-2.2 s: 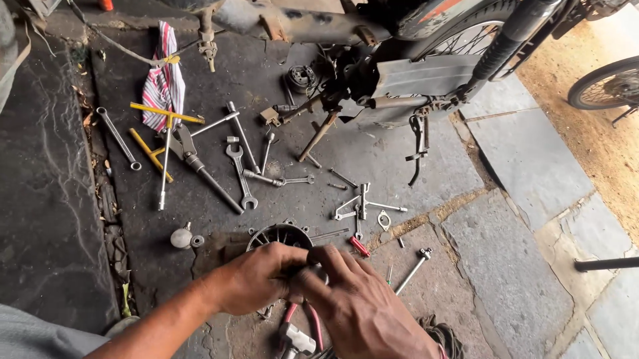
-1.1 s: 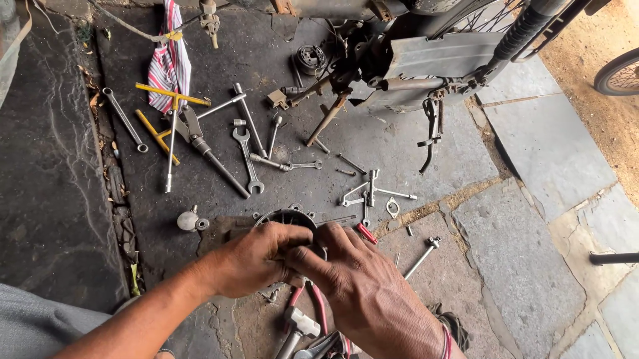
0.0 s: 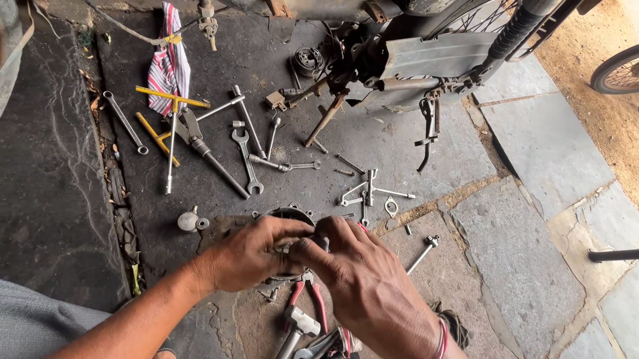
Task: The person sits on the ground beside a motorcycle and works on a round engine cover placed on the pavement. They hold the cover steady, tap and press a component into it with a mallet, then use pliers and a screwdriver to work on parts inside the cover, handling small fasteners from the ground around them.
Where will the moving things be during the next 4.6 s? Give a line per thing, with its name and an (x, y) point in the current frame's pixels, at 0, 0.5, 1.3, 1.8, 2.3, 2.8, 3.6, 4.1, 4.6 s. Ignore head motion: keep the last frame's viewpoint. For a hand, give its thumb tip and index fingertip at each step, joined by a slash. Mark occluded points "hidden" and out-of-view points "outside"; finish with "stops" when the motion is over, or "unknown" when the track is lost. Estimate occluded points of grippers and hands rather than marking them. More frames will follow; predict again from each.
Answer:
silver cylindrical impact driver: (316, 243) (291, 245) (293, 257) (309, 247) (296, 247) (312, 242) (314, 244) (294, 250) (299, 247)
left hand: (303, 272)/(313, 240) (311, 266)/(319, 244) (311, 291)/(318, 249) (309, 274)/(316, 254) (312, 278)/(314, 241) (297, 270)/(306, 225) (309, 273)/(321, 242) (308, 279)/(310, 246) (309, 279)/(317, 243)
right hand: (314, 269)/(303, 252) (287, 280)/(311, 244) (295, 290)/(303, 259) (292, 280)/(298, 262) (295, 282)/(310, 250) (305, 276)/(295, 246) (297, 282)/(295, 251) (286, 287)/(309, 251) (302, 277)/(294, 257)

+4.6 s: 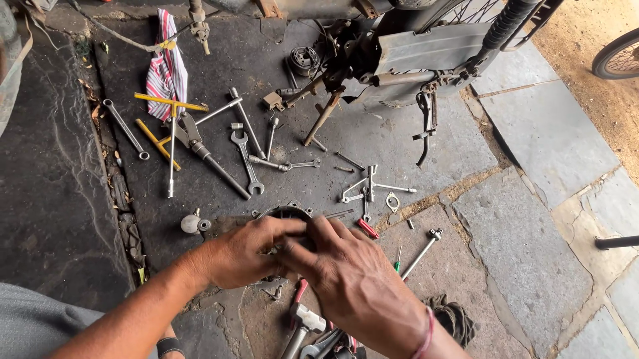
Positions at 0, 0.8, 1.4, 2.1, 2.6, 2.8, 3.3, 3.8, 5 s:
silver cylindrical impact driver: (297, 243) (305, 239) (304, 236) (303, 233) (310, 232) (309, 233) (306, 236) hidden (299, 248)
left hand: (306, 275)/(314, 239) (300, 263)/(299, 255) (302, 269)/(313, 237) (303, 265)/(309, 235) (304, 256)/(300, 245) (305, 264)/(304, 243) (307, 272)/(310, 240) (306, 272)/(303, 232) (274, 243)/(280, 249)
right hand: (298, 273)/(290, 253) (291, 269)/(281, 248) (310, 272)/(301, 249) (302, 263)/(296, 245) (287, 272)/(288, 237) (304, 267)/(297, 236) (293, 272)/(287, 243) (287, 273)/(292, 243) (323, 255)/(298, 242)

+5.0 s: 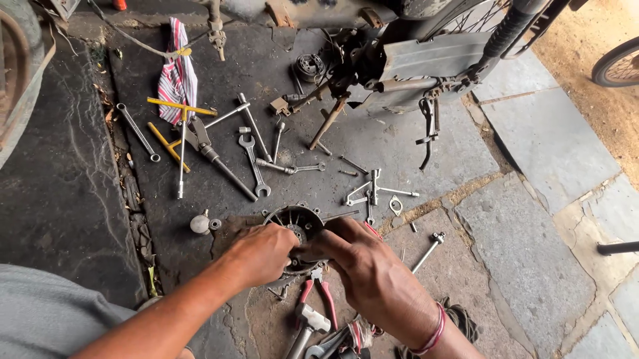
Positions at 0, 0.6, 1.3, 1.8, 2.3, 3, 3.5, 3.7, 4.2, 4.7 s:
silver cylindrical impact driver: (308, 253) (403, 244) (344, 292) (332, 300) stops
small dark metal chisel: hidden hidden hidden hidden (371, 260) (363, 259) (352, 257) (347, 257) (413, 276) (417, 268)
left hand: (280, 249)/(286, 254) (294, 237)/(292, 234) (276, 239)/(274, 229) (278, 255)/(280, 252) (283, 252)/(283, 259) (283, 262)/(277, 259) (276, 256)/(275, 257) (278, 259)/(285, 260) (278, 270)/(283, 263) (282, 263)/(280, 260)
right hand: (330, 261)/(305, 248) (413, 246)/(414, 233) (351, 297)/(354, 291) (343, 313)/(344, 310) (365, 262)/(367, 265) (300, 256)/(310, 248) (305, 258)/(305, 249) (355, 262)/(351, 257) (425, 284)/(421, 274) (432, 276)/(431, 267)

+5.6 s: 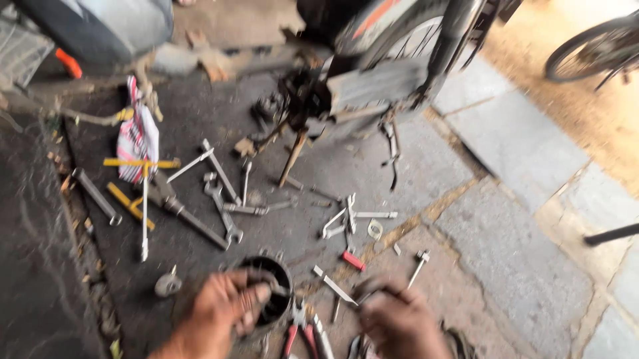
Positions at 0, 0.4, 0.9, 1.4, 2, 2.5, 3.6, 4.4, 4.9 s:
small dark metal chisel: (366, 296) (313, 315) (389, 300) (431, 292) (335, 309) (328, 304) hidden hidden hidden
left hand: (262, 293)/(270, 288) (282, 311)/(292, 309) (254, 239)/(249, 216) (222, 224)/(219, 201) (221, 232)/(221, 210) (216, 236)/(219, 222) (229, 243)/(233, 226) stops
right hand: (375, 311)/(369, 291) (316, 325)/(317, 310) (375, 284)/(376, 286) (423, 287)/(417, 286) (343, 314)/(339, 301) (331, 308)/(333, 294) (305, 320)/(301, 310) stops

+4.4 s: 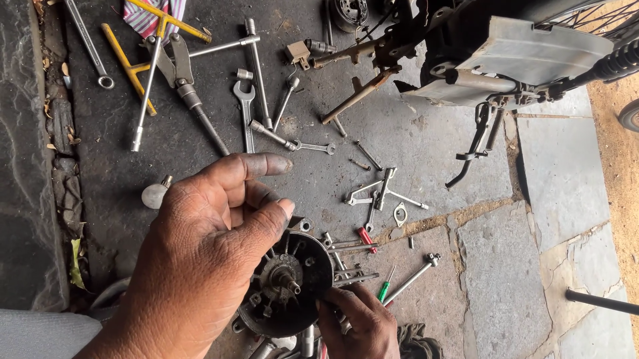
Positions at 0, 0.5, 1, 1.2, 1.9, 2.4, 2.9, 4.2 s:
left hand: (286, 213)/(291, 176) (289, 214)/(293, 177) (290, 216)/(291, 182) (297, 249)/(303, 232) (299, 330)/(295, 271) (304, 345)/(302, 261) (309, 340)/(301, 260) (308, 331)/(306, 258)

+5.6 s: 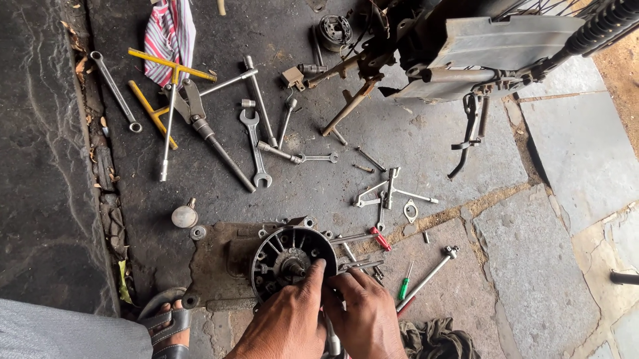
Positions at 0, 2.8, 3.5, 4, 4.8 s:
steel hammer: hidden hidden (345, 292) (372, 286) (336, 280)
left hand: (318, 320)/(313, 259) (310, 289)/(312, 246) (305, 277)/(304, 224) (301, 286)/(304, 226) (298, 281)/(306, 225)

